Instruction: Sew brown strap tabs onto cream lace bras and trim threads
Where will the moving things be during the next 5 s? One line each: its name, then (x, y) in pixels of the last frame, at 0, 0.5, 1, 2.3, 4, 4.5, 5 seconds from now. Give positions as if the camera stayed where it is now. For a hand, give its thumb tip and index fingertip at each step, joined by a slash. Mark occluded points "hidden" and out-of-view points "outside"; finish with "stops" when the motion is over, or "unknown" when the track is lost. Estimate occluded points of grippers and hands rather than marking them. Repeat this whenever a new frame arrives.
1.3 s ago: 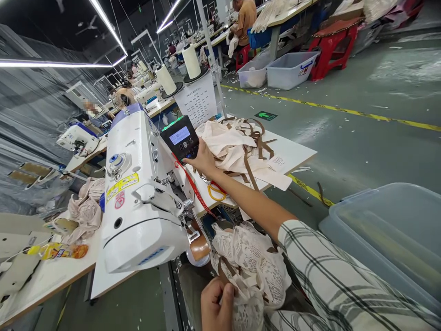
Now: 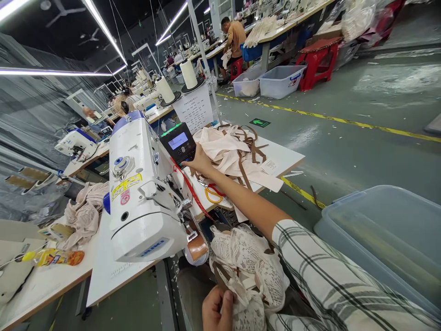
cream lace bra with brown straps: (247, 283) (236, 298) (238, 299) (219, 267) (212, 277) stops
left hand: (226, 288)/(233, 306) (218, 281)/(225, 307) (236, 293)/(241, 300) (200, 266)/(198, 251) (198, 255)/(206, 252) (197, 254)/(204, 250) (196, 260)/(202, 255)
right hand: (184, 163)/(192, 143) (216, 242)/(220, 255) (226, 268)/(227, 271) (195, 229)/(197, 230) unknown

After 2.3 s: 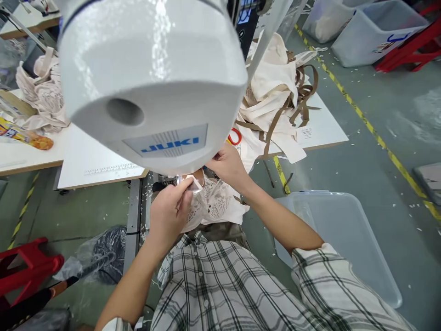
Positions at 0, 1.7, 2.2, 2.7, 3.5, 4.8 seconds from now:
cream lace bra with brown straps: (210, 200) (201, 206) (202, 205) (201, 205) (200, 201) (213, 195)
left hand: (189, 193)/(190, 180) (193, 184)/(200, 184) (193, 182)/(200, 181) (188, 187)/(193, 185) (178, 189)/(182, 184) (202, 196)/(198, 177)

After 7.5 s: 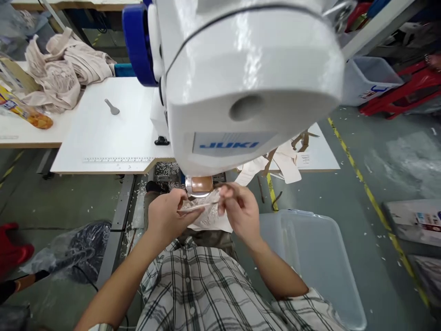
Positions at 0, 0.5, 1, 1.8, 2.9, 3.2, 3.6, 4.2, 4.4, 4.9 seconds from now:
cream lace bra with brown straps: (207, 210) (196, 224) (196, 225) (193, 249) (191, 252) (185, 253) (189, 252) (213, 209) (213, 206) (226, 205)
left hand: (197, 203)/(184, 203) (182, 212)/(177, 224) (181, 213)/(179, 221) (194, 244)/(194, 242) (137, 256)/(140, 253) (123, 224)/(124, 223) (133, 222)/(132, 219) (200, 209)/(194, 193) (203, 226)/(206, 206) (211, 219)/(215, 201)
right hand: (224, 200)/(220, 199) (205, 265)/(200, 266) (203, 270)/(197, 276) (195, 239)/(191, 232) (219, 227)/(217, 224) (224, 244)/(212, 227) (233, 247)/(221, 243) (236, 204)/(235, 189) (218, 222)/(221, 199) (241, 203)/(240, 185)

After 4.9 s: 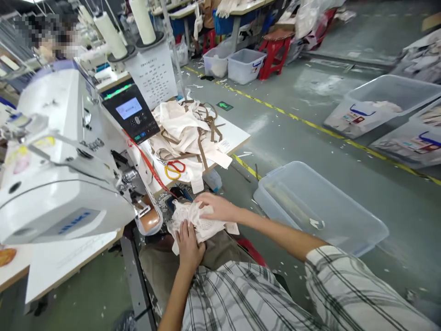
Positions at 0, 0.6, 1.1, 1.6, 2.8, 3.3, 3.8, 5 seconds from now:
cream lace bra with brown straps: (198, 222) (196, 225) (195, 225) (188, 233) stops
cream lace bra with brown straps: (181, 124) (177, 123) (179, 122) (179, 128) (194, 195) (250, 245) outside outside
left hand: (198, 241)/(192, 223) (182, 250)/(181, 240) (185, 253)/(187, 245) (178, 237)/(180, 225) (207, 228)/(212, 235) (262, 237)/(262, 216) outside/(51, 325) outside
right hand: (199, 215)/(193, 200) (191, 116)/(186, 105) (189, 119)/(188, 116) (196, 136)/(192, 139) (215, 216)/(212, 221) unknown

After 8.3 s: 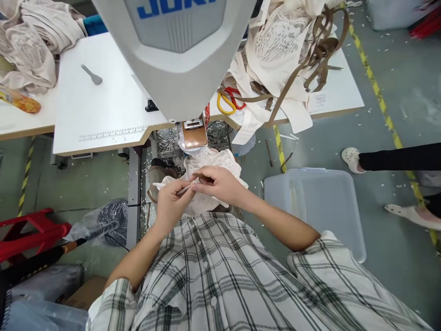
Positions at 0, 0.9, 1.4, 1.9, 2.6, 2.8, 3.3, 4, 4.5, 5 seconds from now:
cream lace bra with brown straps: (198, 198) (201, 201) (203, 199) (206, 202) (206, 203) (204, 204) (203, 201) stops
left hand: (195, 186)/(195, 190) (202, 187)/(199, 193) (204, 189)/(200, 196) (208, 196)/(202, 202) (211, 198)/(204, 203) (208, 194)/(202, 198) (203, 187)/(199, 192) (206, 189)/(201, 193) (202, 183)/(198, 190) (203, 184)/(200, 190)
right hand: (192, 187)/(192, 183) (199, 174)/(207, 180) (209, 178)/(210, 181) (209, 186)/(212, 191) (209, 189)/(211, 193) (209, 179)/(205, 177) (208, 186)/(204, 193) (203, 183)/(205, 189) (209, 172)/(206, 186) (205, 180)/(207, 187)

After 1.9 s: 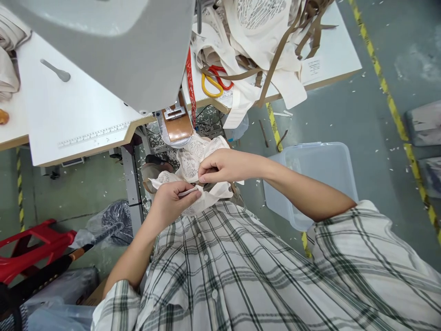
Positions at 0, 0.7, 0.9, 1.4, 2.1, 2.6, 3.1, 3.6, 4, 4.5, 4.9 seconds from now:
left hand: (201, 191)/(196, 198) (205, 193)/(198, 198) (201, 189)/(196, 194) (195, 183)/(191, 188) (198, 184)/(194, 189) (193, 179)/(191, 186) (195, 179)/(193, 186) (191, 178)/(189, 187) (189, 177)/(189, 185) (189, 176)/(190, 187) (190, 169)/(191, 184)
right hand: (201, 181)/(205, 185) (201, 184)/(204, 188) (200, 173)/(195, 171) (199, 182)/(196, 188) (194, 178)/(198, 184) (198, 165)/(198, 181) (195, 175)/(199, 182) (194, 179)/(197, 181) (194, 175)/(195, 179) (195, 177)/(197, 179) (193, 174)/(190, 171)

